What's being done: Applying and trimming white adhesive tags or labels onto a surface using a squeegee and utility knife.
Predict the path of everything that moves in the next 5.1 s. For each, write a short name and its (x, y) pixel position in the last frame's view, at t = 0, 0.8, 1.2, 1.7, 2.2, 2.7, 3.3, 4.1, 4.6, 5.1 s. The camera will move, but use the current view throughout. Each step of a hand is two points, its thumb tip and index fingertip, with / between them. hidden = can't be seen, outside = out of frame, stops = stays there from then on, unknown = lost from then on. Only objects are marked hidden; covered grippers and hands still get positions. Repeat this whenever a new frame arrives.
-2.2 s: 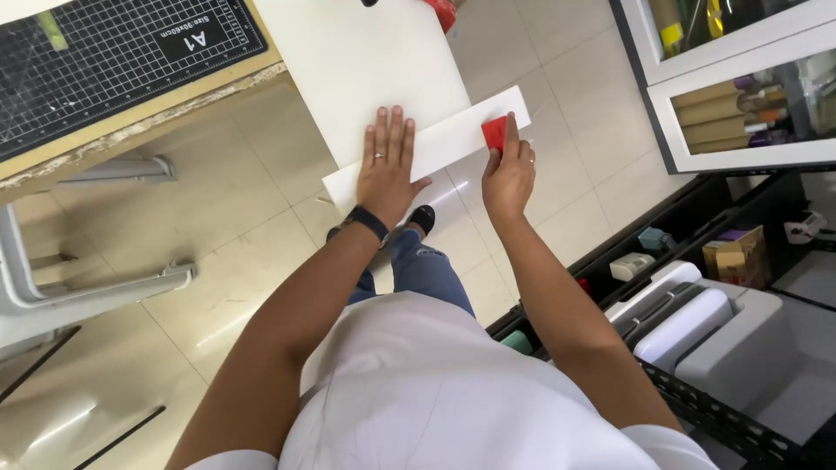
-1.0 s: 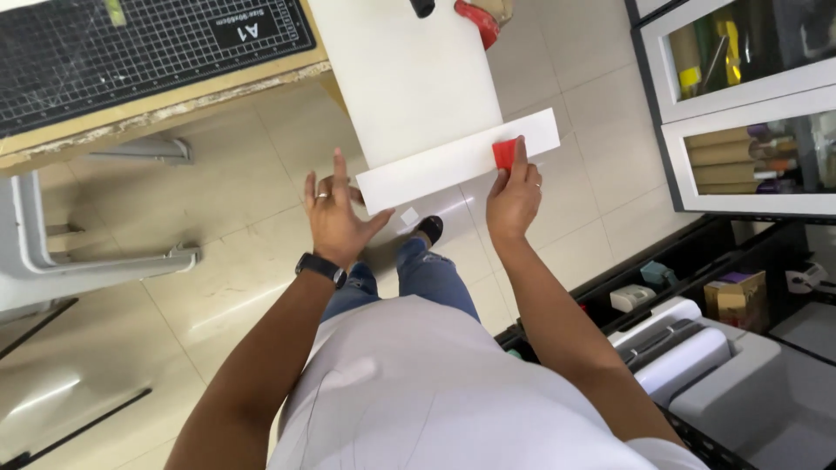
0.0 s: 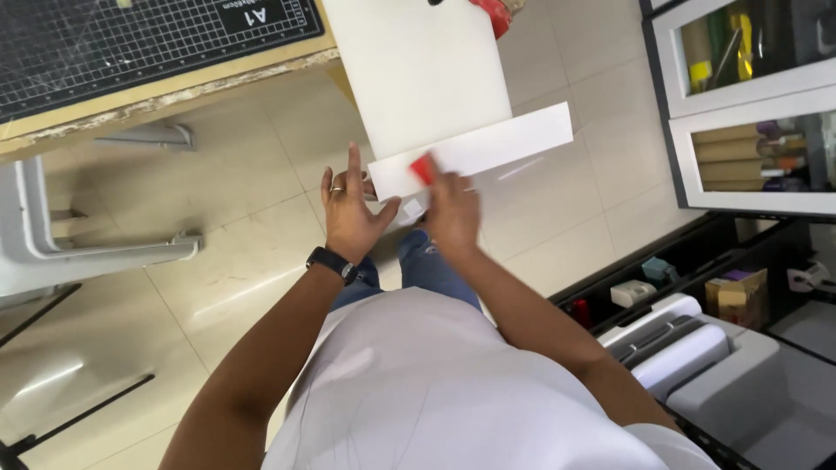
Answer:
red squeegee: (423, 168) (387, 180) (394, 199) (484, 165) (449, 172) (383, 190) (406, 182) (385, 201) (374, 202) (388, 214)
left hand: (397, 201)/(349, 148) (370, 184)/(348, 152) (362, 183)/(342, 155) (391, 218)/(359, 154) (399, 204)/(364, 150) stops
right hand: (432, 190)/(430, 156) (406, 179)/(389, 172) (411, 194)/(396, 193) (491, 181)/(497, 153) (453, 192)/(466, 154) (392, 208)/(396, 170) (424, 177)/(403, 169) (400, 191)/(386, 192) (390, 193)/(375, 193) (404, 203)/(390, 205)

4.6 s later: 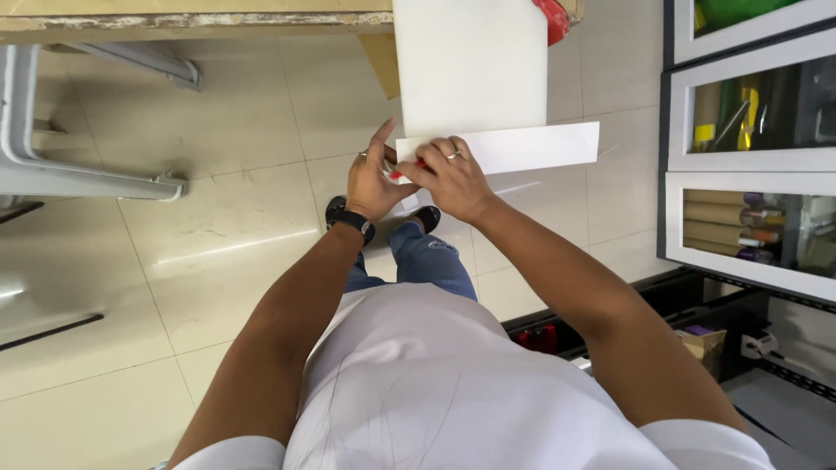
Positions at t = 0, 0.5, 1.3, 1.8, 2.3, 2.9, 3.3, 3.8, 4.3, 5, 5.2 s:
red squeegee: (396, 174) (407, 189) (507, 155) (559, 148) (518, 138) (543, 137) (546, 134) (557, 144) (546, 150) (496, 150) (469, 156)
long white box sleeve: (499, 150) (499, 150) (497, 151) (468, 153) (448, 154) (446, 156) (458, 157) (444, 158) stops
left hand: (421, 182)/(391, 121) (420, 184)/(392, 121) (421, 185)/(394, 119) (392, 187)/(361, 122) (367, 190)/(333, 121) (372, 189)/(334, 120) (383, 205)/(335, 110) (510, 174)/(516, 162) (510, 169)/(515, 158) (489, 174)/(478, 146) (484, 176)/(463, 153)
right hand: (414, 168)/(399, 165) (426, 181)/(411, 180) (509, 175)/(522, 148) (555, 168)/(582, 140) (520, 162)/(525, 149) (554, 152)/(550, 127) (559, 145)/(549, 123) (571, 151)/(559, 131) (562, 154)/(546, 140) (510, 153)/(494, 138) (481, 158)/(463, 140)

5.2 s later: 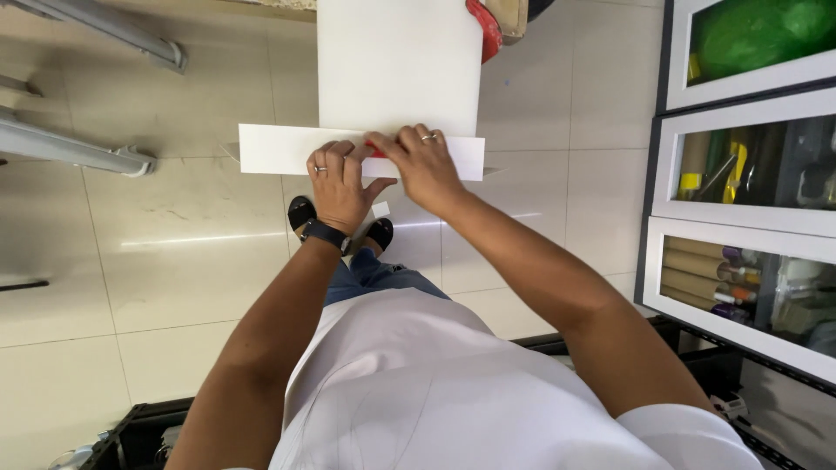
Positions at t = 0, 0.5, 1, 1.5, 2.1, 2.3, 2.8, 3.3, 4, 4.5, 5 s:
red squeegee: (376, 153) (449, 169) (404, 147) (381, 161) (357, 139) (360, 163) (335, 141) (313, 157) (392, 148) (335, 146) (326, 133)
long white box sleeve: (363, 153) (407, 156) (406, 153) (400, 150) (410, 154) stops
left hand: (396, 177)/(368, 148) (435, 178)/(431, 157) (384, 173)/(376, 154) (338, 170)/(290, 125) (336, 181)/(258, 99) (349, 179)/(274, 103) (343, 180)/(279, 102) (339, 179)/(282, 108) (344, 177)/(272, 105) stops
right hand: (391, 157)/(369, 134) (466, 176)/(448, 156) (424, 151)/(402, 134) (404, 163)/(378, 144) (379, 143)/(351, 121) (383, 167)/(356, 147) (357, 145)/(329, 122) (341, 159)/(306, 138) (407, 154)/(393, 135) (356, 152)/(336, 131) (348, 147)/(325, 108)

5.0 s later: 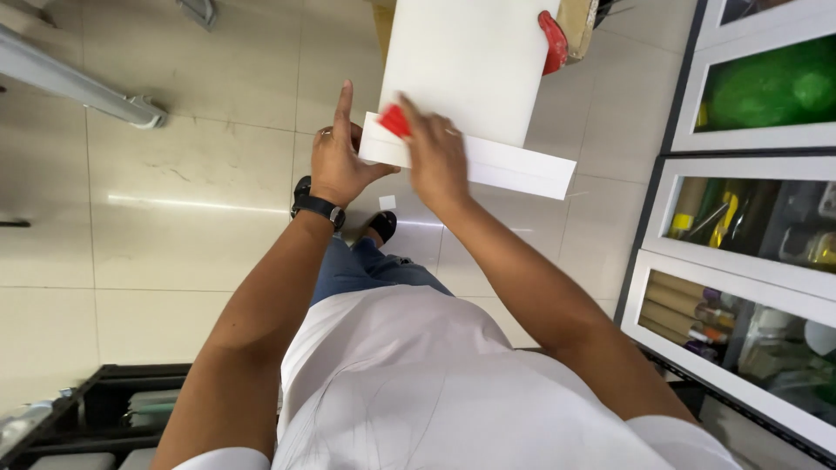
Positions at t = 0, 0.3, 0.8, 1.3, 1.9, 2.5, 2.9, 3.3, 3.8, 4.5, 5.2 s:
red squeegee: (396, 121) (516, 166) (431, 153) (381, 139) (376, 143) (366, 148) (370, 142) (491, 174) (483, 162) (518, 171) (505, 171)
long white box sleeve: (469, 157) (468, 153) (471, 151) (471, 153) (471, 147) (466, 152) (469, 153) (468, 151) (446, 147) (415, 140) (412, 144)
left hand: (395, 168)/(343, 86) (390, 165)/(352, 79) (386, 163)/(369, 85) (377, 165)/(370, 85) (360, 139)/(373, 95) (360, 137)/(368, 99) (352, 121)/(369, 100) (370, 163)/(360, 79) (351, 157)/(345, 83) (315, 151)/(302, 73) (314, 154)/(304, 77)
right hand: (412, 139)/(402, 97) (510, 186)/(531, 160) (423, 179)/(436, 166) (381, 163)/(395, 132) (390, 161)/(383, 132) (384, 157)/(375, 149) (384, 151)/(377, 138) (484, 185)/(505, 175) (478, 183)/(492, 179) (505, 187)/(516, 178) (509, 183)/(513, 165)

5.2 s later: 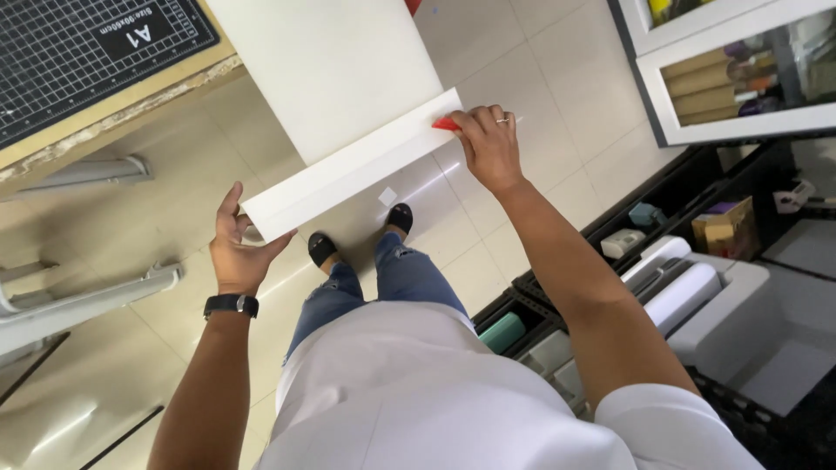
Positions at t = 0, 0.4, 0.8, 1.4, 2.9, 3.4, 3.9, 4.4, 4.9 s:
red squeegee: (445, 124) (449, 114) (450, 112) (462, 119) (337, 175) (440, 126) (431, 127) (363, 156) (353, 167)
left hand: (291, 234)/(235, 187) (294, 233)/(237, 186) (297, 232)/(240, 187) (291, 234)/(232, 189) (284, 233)/(226, 183) (282, 237)/(223, 186) stops
right hand: (456, 131)/(447, 115) (464, 116)/(454, 107) (464, 113)/(454, 105) (469, 134)/(473, 106) (365, 198)/(355, 176) (449, 149)/(454, 127) (437, 150)/(441, 123) (382, 183)/(381, 162) (372, 184)/(360, 158)

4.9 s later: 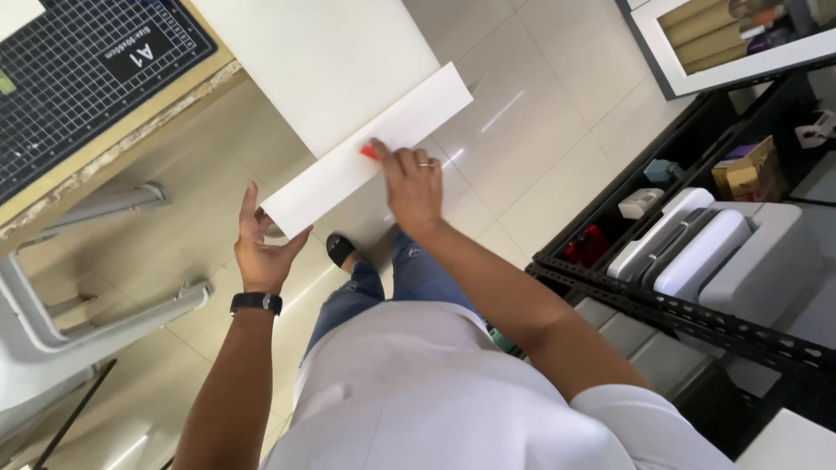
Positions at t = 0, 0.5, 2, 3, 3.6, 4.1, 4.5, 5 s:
red squeegee: (370, 153) (439, 104) (402, 132) (387, 136) (386, 133) (353, 154) (429, 46) (352, 34)
long white box sleeve: (368, 149) (369, 151) (417, 118) (411, 121) (407, 119) (394, 132) (390, 141) (388, 133)
left hand: (307, 231)/(245, 186) (308, 231)/(247, 187) (357, 190)/(296, 150) (352, 198)/(294, 156) (347, 196)/(289, 154) (336, 208)/(274, 166) (331, 213)/(267, 171) (327, 208)/(255, 172)
right hand: (390, 167)/(376, 143) (450, 126)/(449, 107) (414, 154)/(412, 133) (408, 153)/(395, 128) (398, 153)/(398, 137) (383, 179)/(368, 151) (445, 62)/(445, 22) (514, 60)/(539, 44)

